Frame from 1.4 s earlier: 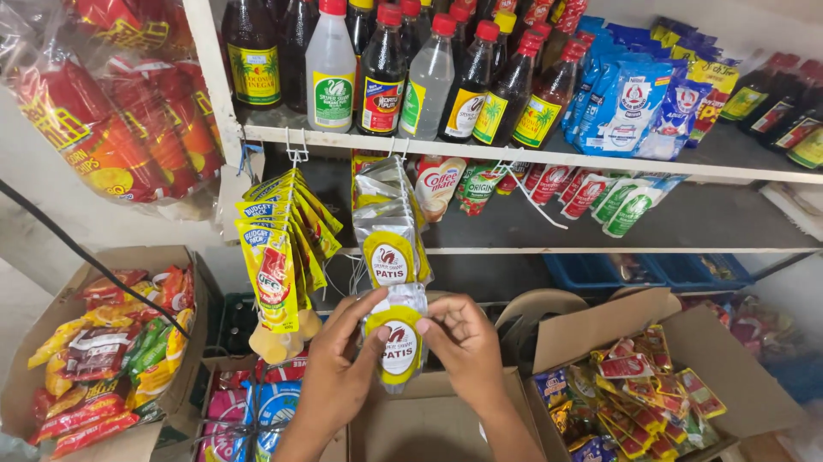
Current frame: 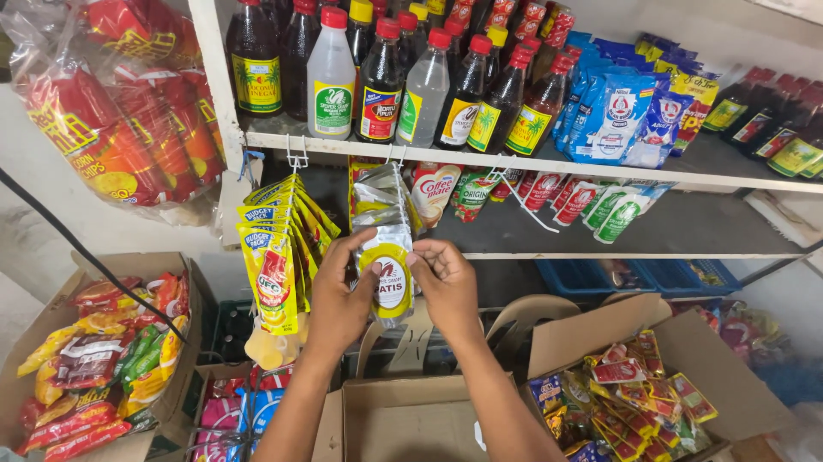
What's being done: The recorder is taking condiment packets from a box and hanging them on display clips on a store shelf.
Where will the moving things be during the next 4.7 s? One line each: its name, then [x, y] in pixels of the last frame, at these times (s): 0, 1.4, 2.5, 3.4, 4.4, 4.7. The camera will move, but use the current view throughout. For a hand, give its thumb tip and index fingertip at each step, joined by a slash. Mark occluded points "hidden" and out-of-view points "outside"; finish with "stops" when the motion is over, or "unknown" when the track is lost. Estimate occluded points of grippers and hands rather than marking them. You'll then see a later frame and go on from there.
silver and yellow Patis pouch: hidden hidden [573, 400] [575, 422] [523, 378] [484, 355]
left hand: [378, 267]/[373, 233] [553, 422]/[548, 411] [574, 406]/[567, 385] [588, 430]/[582, 416] [519, 382]/[508, 350] [482, 382]/[477, 351]
right hand: [411, 259]/[413, 249] [560, 415]/[560, 410] [584, 425]/[584, 420] [580, 429]/[585, 414] [530, 377]/[529, 379] [485, 368]/[481, 363]

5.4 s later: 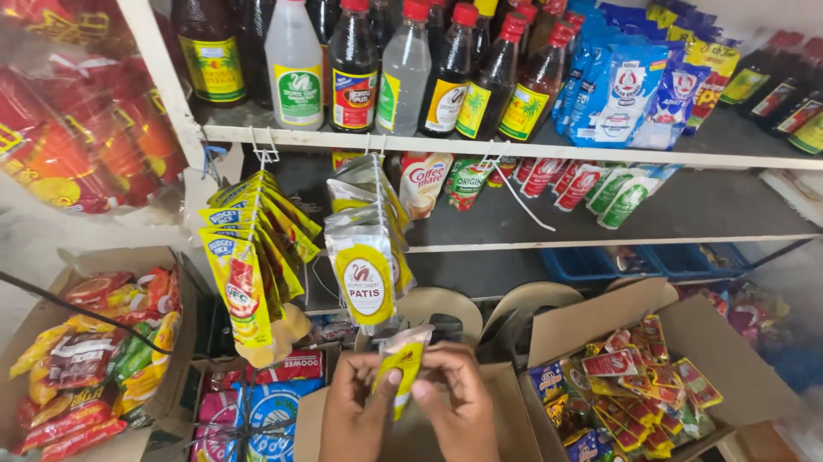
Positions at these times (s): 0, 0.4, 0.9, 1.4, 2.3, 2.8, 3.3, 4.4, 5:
silver and yellow Patis pouch: [400, 368] [378, 364] [355, 313] [356, 299] [358, 289] [353, 284] stops
silver and yellow Patis pouch: [579, 366] [579, 366] [579, 366] [579, 366] [579, 366] [579, 366] [579, 366] [579, 366] [546, 369]
left hand: [398, 376]/[389, 361] [395, 400]/[388, 355] [348, 304]/[337, 279] [347, 291]/[339, 267] [347, 282]/[339, 261] [334, 330]/[317, 310] [416, 433]/[409, 412] [572, 405]/[562, 401] [548, 376]/[543, 382]
right hand: [418, 385]/[425, 359] [401, 360]/[399, 327] [384, 280]/[376, 277] [391, 261]/[381, 264] [394, 238]/[394, 267] [433, 307]/[430, 323] [468, 397]/[467, 393] [589, 409]/[592, 406] [589, 409]/[592, 406]

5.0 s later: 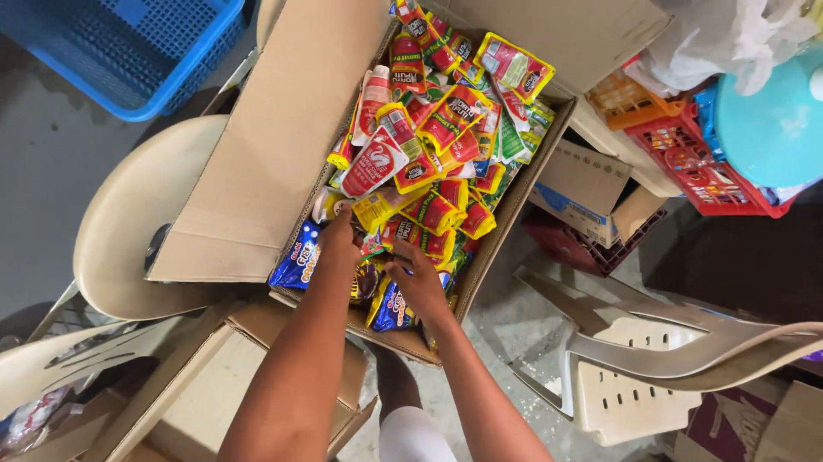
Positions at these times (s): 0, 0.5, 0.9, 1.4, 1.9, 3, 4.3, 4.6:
silver and yellow Patis pouch: [333, 208] [347, 264] [311, 400] outside outside hidden hidden hidden
left hand: [348, 205]/[349, 213] [345, 263]/[343, 253] [314, 375]/[319, 367] outside outside unknown
right hand: [388, 265]/[396, 243] [397, 273]/[404, 255] [321, 381]/[316, 370] outside outside unknown

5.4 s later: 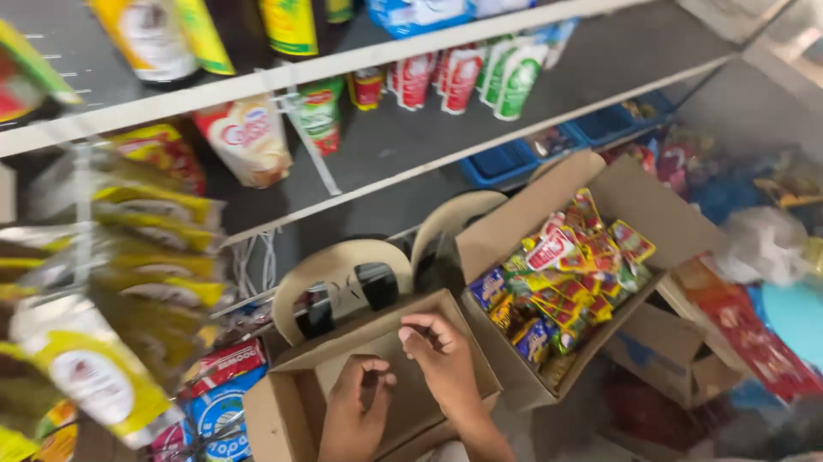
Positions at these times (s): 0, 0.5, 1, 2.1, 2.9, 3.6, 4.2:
yellow UFC ketchup pouch: [544, 279] [544, 279] [547, 279] [518, 295] [357, 374] outside outside
left hand: [387, 382]/[384, 369] [529, 320]/[523, 312] [538, 303]/[543, 293] [512, 312]/[503, 305] [342, 378]/[346, 365] outside outside
right hand: [404, 335]/[403, 323] [540, 306]/[537, 303] [550, 296]/[549, 292] [514, 306]/[512, 304] [382, 362]/[378, 352] [128, 457]/[136, 434] [16, 426]/[18, 401]

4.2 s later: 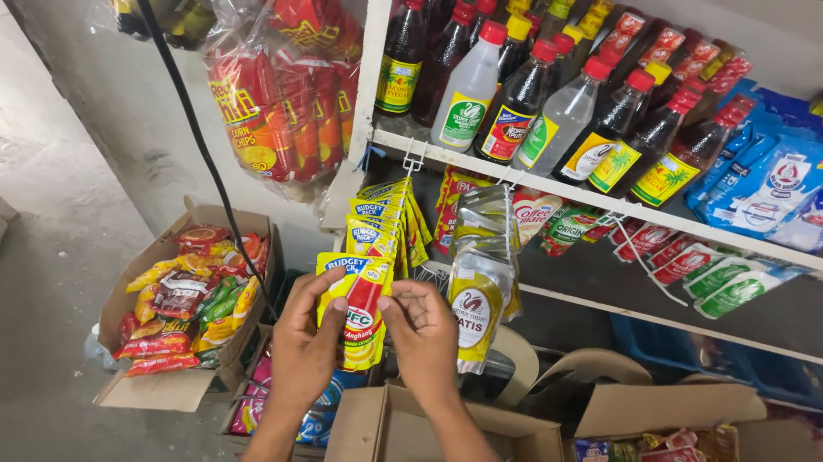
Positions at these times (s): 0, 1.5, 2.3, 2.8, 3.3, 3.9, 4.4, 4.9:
yellow UFC ketchup pouch: [358, 309] [366, 283] [361, 278] stops
white wire display hook: [642, 261] [642, 261] [642, 261] [642, 261] [630, 239] [621, 223] [612, 228] [607, 230]
left hand: [343, 300]/[343, 273] [350, 298]/[339, 269] outside/[437, 444] [595, 259]/[588, 248] [589, 213]/[585, 204] [580, 207]/[579, 204] [579, 214]/[575, 210] [514, 340]/[507, 336]
right hand: [383, 303]/[391, 290] [369, 331]/[384, 315] outside [578, 391]/[577, 384] [614, 218]/[609, 212] [595, 205]/[592, 205] [593, 213]/[586, 213] [537, 335]/[533, 334]

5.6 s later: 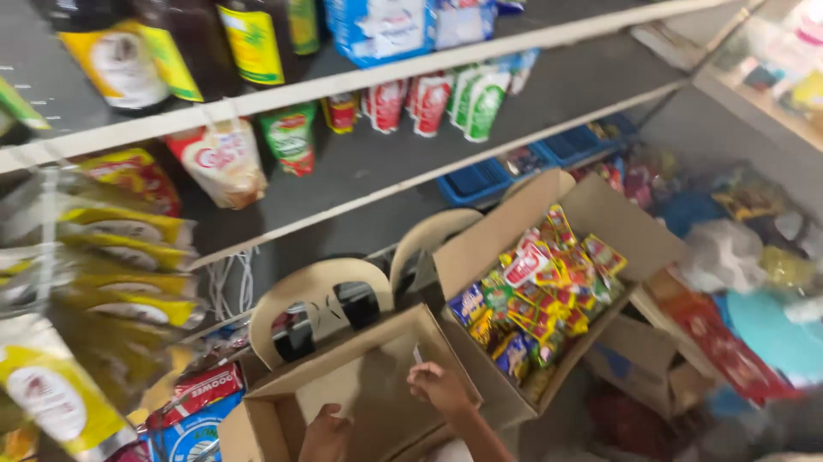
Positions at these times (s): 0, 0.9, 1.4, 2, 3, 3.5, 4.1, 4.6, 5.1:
red and yellow Datu Puti pouch: hidden [527, 314] [527, 331] [484, 323] [313, 342] [268, 261] [259, 259] [262, 246] [256, 267]
left hand: [347, 415]/[337, 408] [508, 356]/[498, 349] [495, 360]/[485, 362] [475, 317]/[474, 319] [272, 320]/[272, 313] [248, 262]/[210, 220] [237, 257]/[199, 219] [243, 256]/[210, 221] [230, 261]/[188, 223]
right hand: [415, 376]/[412, 373] [538, 323]/[548, 327] [536, 344]/[535, 347] [504, 328]/[504, 311] [336, 307]/[335, 301] [298, 216]/[291, 213] [287, 205]/[284, 216] [290, 208]/[290, 219] [284, 196]/[299, 225]

